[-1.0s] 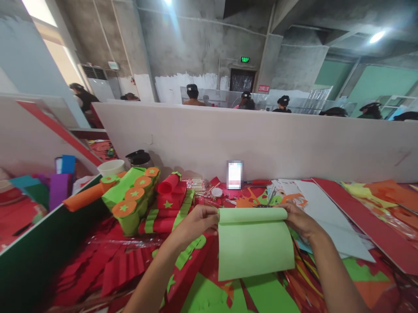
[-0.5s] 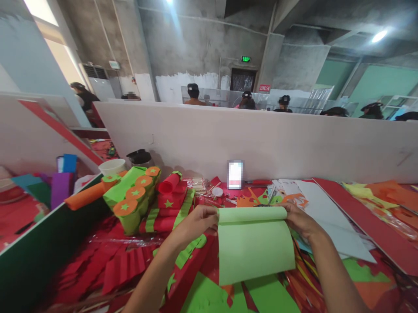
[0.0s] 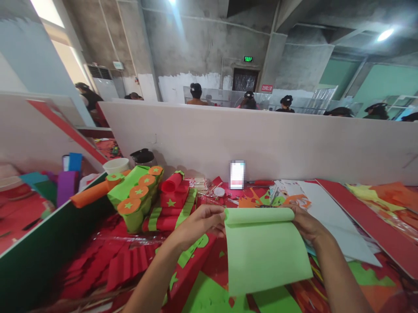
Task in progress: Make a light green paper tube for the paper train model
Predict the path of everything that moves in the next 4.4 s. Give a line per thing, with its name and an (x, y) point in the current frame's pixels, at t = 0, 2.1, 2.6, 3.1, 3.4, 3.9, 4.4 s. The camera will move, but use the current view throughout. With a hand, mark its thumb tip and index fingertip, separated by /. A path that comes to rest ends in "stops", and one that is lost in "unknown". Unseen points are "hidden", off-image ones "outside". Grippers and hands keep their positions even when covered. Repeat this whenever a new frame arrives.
light green rolled paper sheet: (265, 248) (299, 247) (298, 245) (251, 197) (223, 176) (207, 160) (205, 159)
left hand: (230, 215)/(231, 226) (253, 258)/(259, 262) (257, 260)/(263, 266) (220, 223)/(232, 211) (192, 209)/(200, 197) (183, 201)/(189, 190) (182, 199)/(187, 187)

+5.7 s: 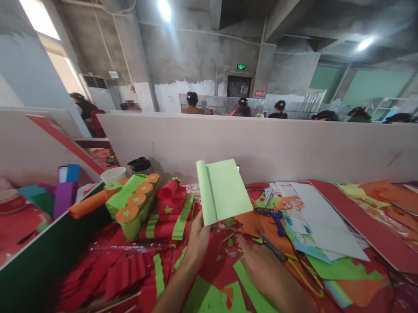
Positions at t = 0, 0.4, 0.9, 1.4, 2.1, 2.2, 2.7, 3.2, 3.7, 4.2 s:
light green rolled paper sheet: (222, 191) (223, 209) (213, 215) (217, 216) (218, 217) (218, 216) (218, 216) (217, 216) (196, 203) (195, 205)
dark gray pen: hidden (241, 262) (246, 254) (236, 249) (232, 252) (232, 252) (232, 252) (231, 253) (252, 238) (234, 253)
left hand: (217, 219)/(216, 211) (217, 243)/(217, 234) (213, 245)/(214, 233) (218, 249)/(218, 234) (215, 250)/(219, 239) (215, 248)/(219, 239) (215, 247)/(218, 237) (215, 247)/(218, 237) (201, 235)/(200, 227) (200, 235)/(200, 229)
right hand: (250, 263)/(237, 241) (231, 254)/(221, 259) (239, 246)/(228, 232) (224, 249)/(224, 251) (225, 255)/(221, 250) (225, 256)/(221, 252) (224, 255)/(220, 249) (224, 256)/(220, 251) (244, 235)/(238, 228) (233, 255)/(224, 255)

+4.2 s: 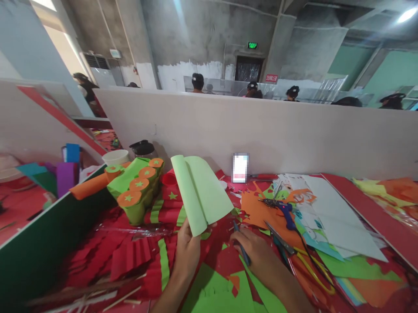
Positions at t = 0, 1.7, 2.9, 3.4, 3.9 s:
light green rolled paper sheet: (201, 193) (207, 197) (211, 198) (215, 200) (218, 203)
dark gray pen: (241, 245) (247, 250) (233, 252) (232, 253) (231, 255)
left hand: (206, 225)/(206, 218) (211, 236)/(211, 228) (212, 235)/(214, 225) unknown
right hand: (239, 246)/(230, 246) (238, 253)/(228, 245) (222, 257)/(219, 252) (224, 259)/(218, 255) (221, 265)/(215, 260)

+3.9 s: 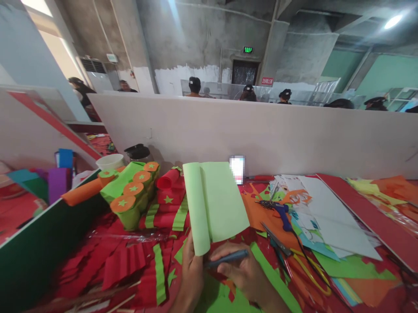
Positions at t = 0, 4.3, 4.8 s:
light green rolled paper sheet: (214, 205) (231, 210) (231, 212)
left hand: (204, 244)/(203, 231) (214, 240)/(218, 230) (211, 235)/(218, 226)
right hand: (216, 269)/(211, 263) (227, 239)/(229, 263) (226, 240)/(225, 263)

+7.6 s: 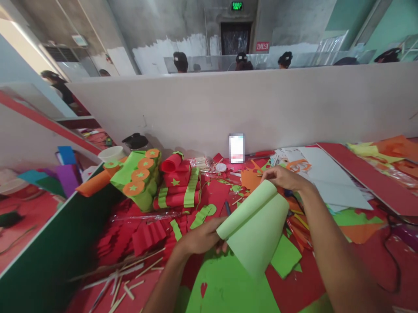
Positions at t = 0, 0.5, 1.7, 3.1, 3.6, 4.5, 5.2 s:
light green rolled paper sheet: (255, 226) (260, 222) (251, 223) (257, 225) (259, 227) (236, 190) (218, 181)
left hand: (227, 237)/(236, 240) (223, 220)/(227, 221) (219, 221)/(217, 225) (229, 226)/(230, 232) (228, 232)/(235, 236) (215, 215)/(217, 217) (213, 205)/(212, 206)
right hand: (262, 186)/(262, 187) (274, 182)/(264, 181) (263, 181)/(264, 185) (268, 187)/(263, 186) (267, 188)/(264, 188) (274, 165)/(270, 166) (302, 228)/(288, 212)

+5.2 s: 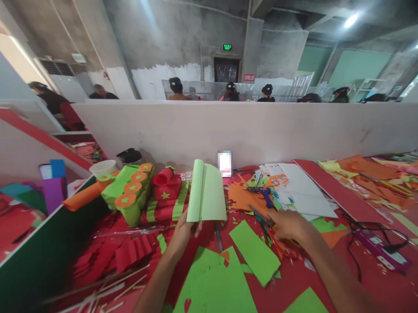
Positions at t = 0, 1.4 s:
light green rolled paper sheet: (206, 193) (199, 170)
left hand: (200, 216)/(200, 217) (202, 198)/(199, 194)

